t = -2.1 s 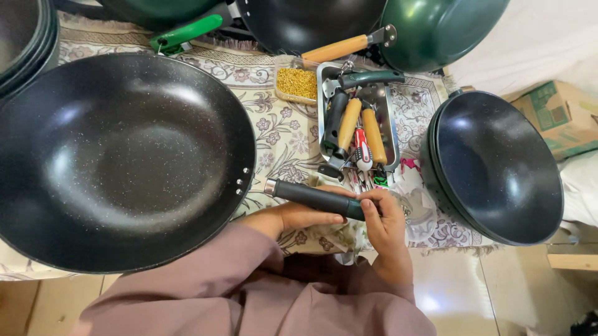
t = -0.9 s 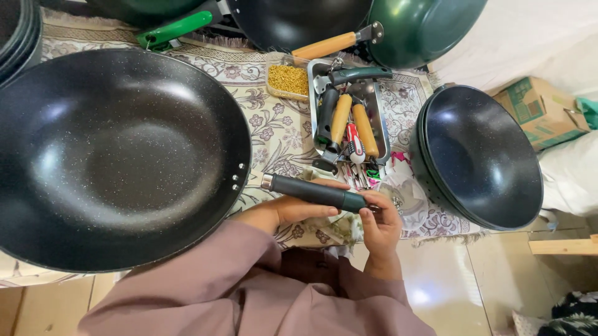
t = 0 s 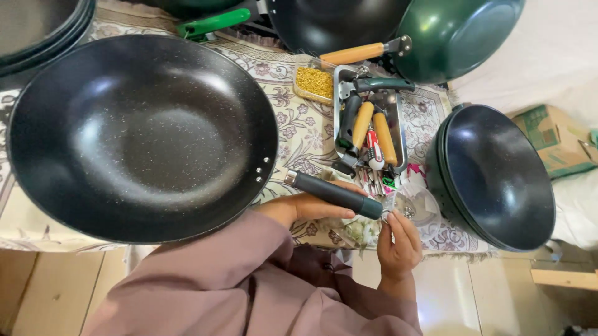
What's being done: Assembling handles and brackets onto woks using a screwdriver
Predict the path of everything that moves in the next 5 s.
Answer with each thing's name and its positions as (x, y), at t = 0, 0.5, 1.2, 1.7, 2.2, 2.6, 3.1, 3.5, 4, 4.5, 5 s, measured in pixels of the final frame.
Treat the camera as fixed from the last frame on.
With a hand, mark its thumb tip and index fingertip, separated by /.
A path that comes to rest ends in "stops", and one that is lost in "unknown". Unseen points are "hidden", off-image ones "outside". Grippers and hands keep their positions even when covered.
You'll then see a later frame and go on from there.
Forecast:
large black speckled wok: (143, 138) (148, 139) (150, 140) (151, 140) (152, 139) (147, 139) (153, 144) (160, 143) (162, 140) (162, 139) (156, 138)
black and dark green wok handle: (334, 194) (335, 198) (335, 200) (335, 200) (332, 200) (330, 200) (329, 202) (330, 203) (327, 202) stops
metal ring-end screw: (387, 216) (386, 216) (383, 223) (384, 226) (384, 226) (381, 227) (383, 230) (381, 228) (379, 227) (371, 230) (377, 229)
left hand: (358, 220)/(369, 193) (349, 220)/(366, 200) (353, 224)/(366, 198) (355, 224)/(368, 199) (354, 223)/(368, 198) (350, 222)/(362, 197) (328, 238)/(324, 232) (351, 229)/(371, 209) (356, 225)/(367, 207) stops
right hand: (383, 219)/(388, 215) (392, 218)/(392, 215) (391, 215)/(383, 228) (368, 233)/(388, 217) (373, 226)/(385, 215) (363, 224)/(375, 209) (365, 226)/(370, 206) (366, 224)/(368, 206) (375, 235)/(379, 215) (380, 219)/(370, 238) (369, 233)/(382, 218)

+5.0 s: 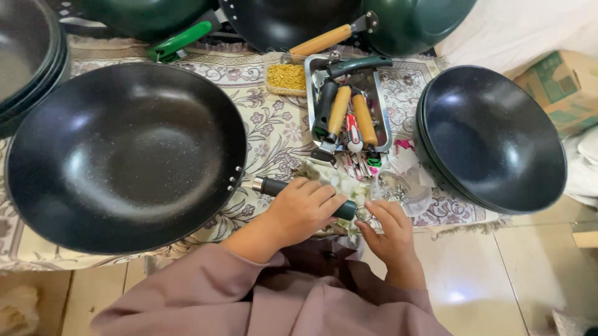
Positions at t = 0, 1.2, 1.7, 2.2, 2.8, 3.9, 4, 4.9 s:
metal ring-end screw: (363, 214) (362, 219) (358, 219) (361, 220) (359, 221) (361, 225) (360, 224) (357, 228)
left hand: (337, 216)/(343, 196) (335, 222)/(341, 200) (336, 223)/(342, 200) (336, 225)/(342, 202) (334, 225)/(341, 204) (333, 229)/(340, 208) (333, 228)/(340, 208) (335, 231)/(335, 210)
right hand: (356, 219)/(367, 202) (354, 225)/(366, 208) (363, 215)/(358, 222) (365, 214)/(367, 203) (357, 221)/(357, 215) (354, 231)/(358, 211) (357, 228)/(357, 214) (347, 234)/(358, 216)

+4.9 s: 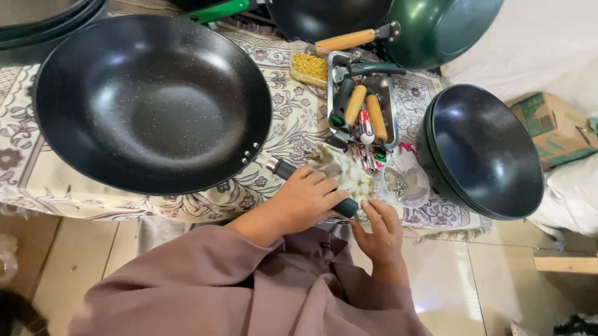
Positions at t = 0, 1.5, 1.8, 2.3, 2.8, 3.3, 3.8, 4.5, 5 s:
right hand: (349, 219)/(363, 203) (354, 225)/(363, 209) (353, 218)/(360, 206) (366, 208)/(358, 219) (366, 200)/(357, 219) (350, 220)/(362, 205) (368, 206)/(355, 221) (350, 220)/(364, 207) (350, 221)/(361, 206)

